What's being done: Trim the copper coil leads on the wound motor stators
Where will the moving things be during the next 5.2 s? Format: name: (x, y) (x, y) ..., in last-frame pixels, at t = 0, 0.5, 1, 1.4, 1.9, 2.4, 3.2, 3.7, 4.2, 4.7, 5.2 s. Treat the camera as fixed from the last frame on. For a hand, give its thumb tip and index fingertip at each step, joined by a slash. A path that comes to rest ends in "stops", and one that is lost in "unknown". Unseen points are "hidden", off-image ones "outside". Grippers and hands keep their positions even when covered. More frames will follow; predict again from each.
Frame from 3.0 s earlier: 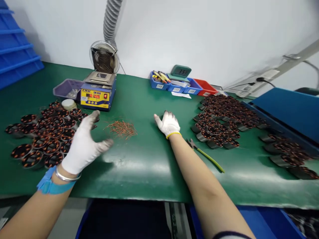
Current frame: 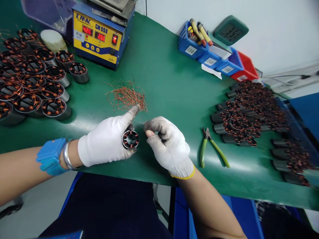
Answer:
copper-wound motor stator: (130, 139) (131, 138) (131, 139) (131, 137) (131, 138) (132, 139) (129, 144) (131, 144) (138, 137) (138, 142) (137, 143)
left hand: (132, 142)/(141, 107) (136, 143)/(139, 107) (135, 145)/(140, 108) (133, 144)/(138, 108) (133, 144)/(141, 109) (131, 145)/(142, 112) (133, 143)/(136, 142) (131, 148)/(137, 140) (133, 145)/(142, 123) (138, 133)/(138, 141) (139, 141)/(139, 142)
right hand: (147, 131)/(146, 135) (136, 137)/(137, 131) (143, 128)/(141, 130) (150, 131)/(152, 135) (143, 135)/(149, 144) (138, 158)/(146, 130) (160, 145)/(155, 144) (134, 149)/(140, 153) (148, 146)/(147, 154) (153, 147)/(155, 155) (148, 147)/(149, 154)

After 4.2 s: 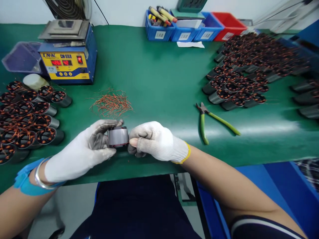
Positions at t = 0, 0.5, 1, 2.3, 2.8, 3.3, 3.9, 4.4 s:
copper-wound motor stator: (118, 137) (119, 142) (117, 143) (110, 139) (109, 143) (108, 138) (110, 143) (110, 144)
green-handled cutting pliers: (209, 119) (209, 119) (209, 119) (209, 119) (209, 119) (202, 123) (193, 127) (185, 126)
left hand: (115, 146)/(119, 124) (115, 135)/(125, 141) (116, 141)/(120, 142) (117, 144)/(107, 127) (117, 147)/(108, 141) (115, 137)/(116, 136) (116, 134)/(116, 137) (117, 134)/(117, 137)
right hand: (128, 143)/(132, 150) (131, 142)/(137, 149) (127, 143)/(132, 150) (139, 137)/(140, 124) (131, 112)/(132, 115) unknown

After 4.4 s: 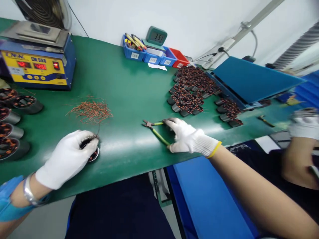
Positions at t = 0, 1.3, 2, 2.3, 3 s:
copper-wound motor stator: (91, 151) (92, 151) (92, 151) (90, 151) (104, 139)
green-handled cutting pliers: (158, 130) (118, 139) (117, 139) (117, 127) (109, 116)
left hand: (99, 139)/(98, 143) (96, 139)/(100, 138) (97, 139)/(99, 140) (97, 158)/(92, 146) (96, 144)/(100, 134)
right hand: (169, 144)/(165, 122) (130, 147)/(123, 134) (126, 146)/(121, 139) (118, 139)/(120, 137) (105, 141)/(107, 130)

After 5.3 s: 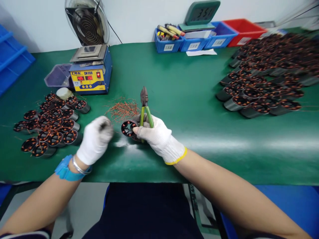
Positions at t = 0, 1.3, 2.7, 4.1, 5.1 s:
copper-wound motor stator: (130, 129) (120, 150) (119, 151) (119, 151) (131, 145)
green-handled cutting pliers: (146, 110) (151, 137) (148, 148) (133, 133) (127, 162)
left hand: (109, 121)/(106, 132) (122, 141)/(125, 122) (120, 146)/(126, 119) (123, 145)/(127, 121) (100, 122)/(89, 103)
right hand: (133, 129)/(137, 121) (165, 142)/(158, 129) (158, 152)/(150, 132) (144, 128)/(151, 125) (142, 153)/(139, 145)

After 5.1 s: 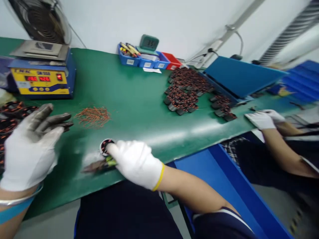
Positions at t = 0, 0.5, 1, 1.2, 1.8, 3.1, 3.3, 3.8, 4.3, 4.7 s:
copper-wound motor stator: hidden hidden (43, 158) (90, 154) (100, 158) (96, 162) (99, 160) (98, 159) (101, 159) (100, 162)
green-handled cutting pliers: (106, 164) (137, 145) (162, 130) stops
left hand: (71, 128)/(54, 107) (27, 133)/outside (52, 157)/(49, 157) (89, 158)/(88, 153) (109, 160)/(83, 133) (103, 164)/(84, 134) (104, 164)/(85, 135) (104, 164)/(90, 135) (105, 163)/(93, 136) (103, 169)/(96, 144)

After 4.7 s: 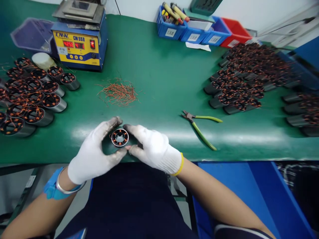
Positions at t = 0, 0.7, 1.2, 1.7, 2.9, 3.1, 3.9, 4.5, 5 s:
copper-wound motor stator: (120, 137) (120, 137) (121, 137) (120, 136) (127, 144) (127, 144) (126, 142) (127, 142) (130, 155)
left hand: (122, 146)/(119, 119) (110, 147)/(109, 144) (111, 146)/(112, 146) (117, 145)/(111, 135) (129, 141)/(132, 138) (129, 141)/(133, 138) (130, 140)/(131, 138) (128, 144)/(131, 138) (127, 152)/(136, 146)
right hand: (128, 147)/(126, 127) (131, 139)/(128, 137) (131, 139)/(129, 138) (130, 139)/(130, 137) (145, 144)/(141, 147) (154, 137)/(149, 135) (130, 142)/(134, 143) (126, 144)/(135, 146) (141, 154)/(145, 163)

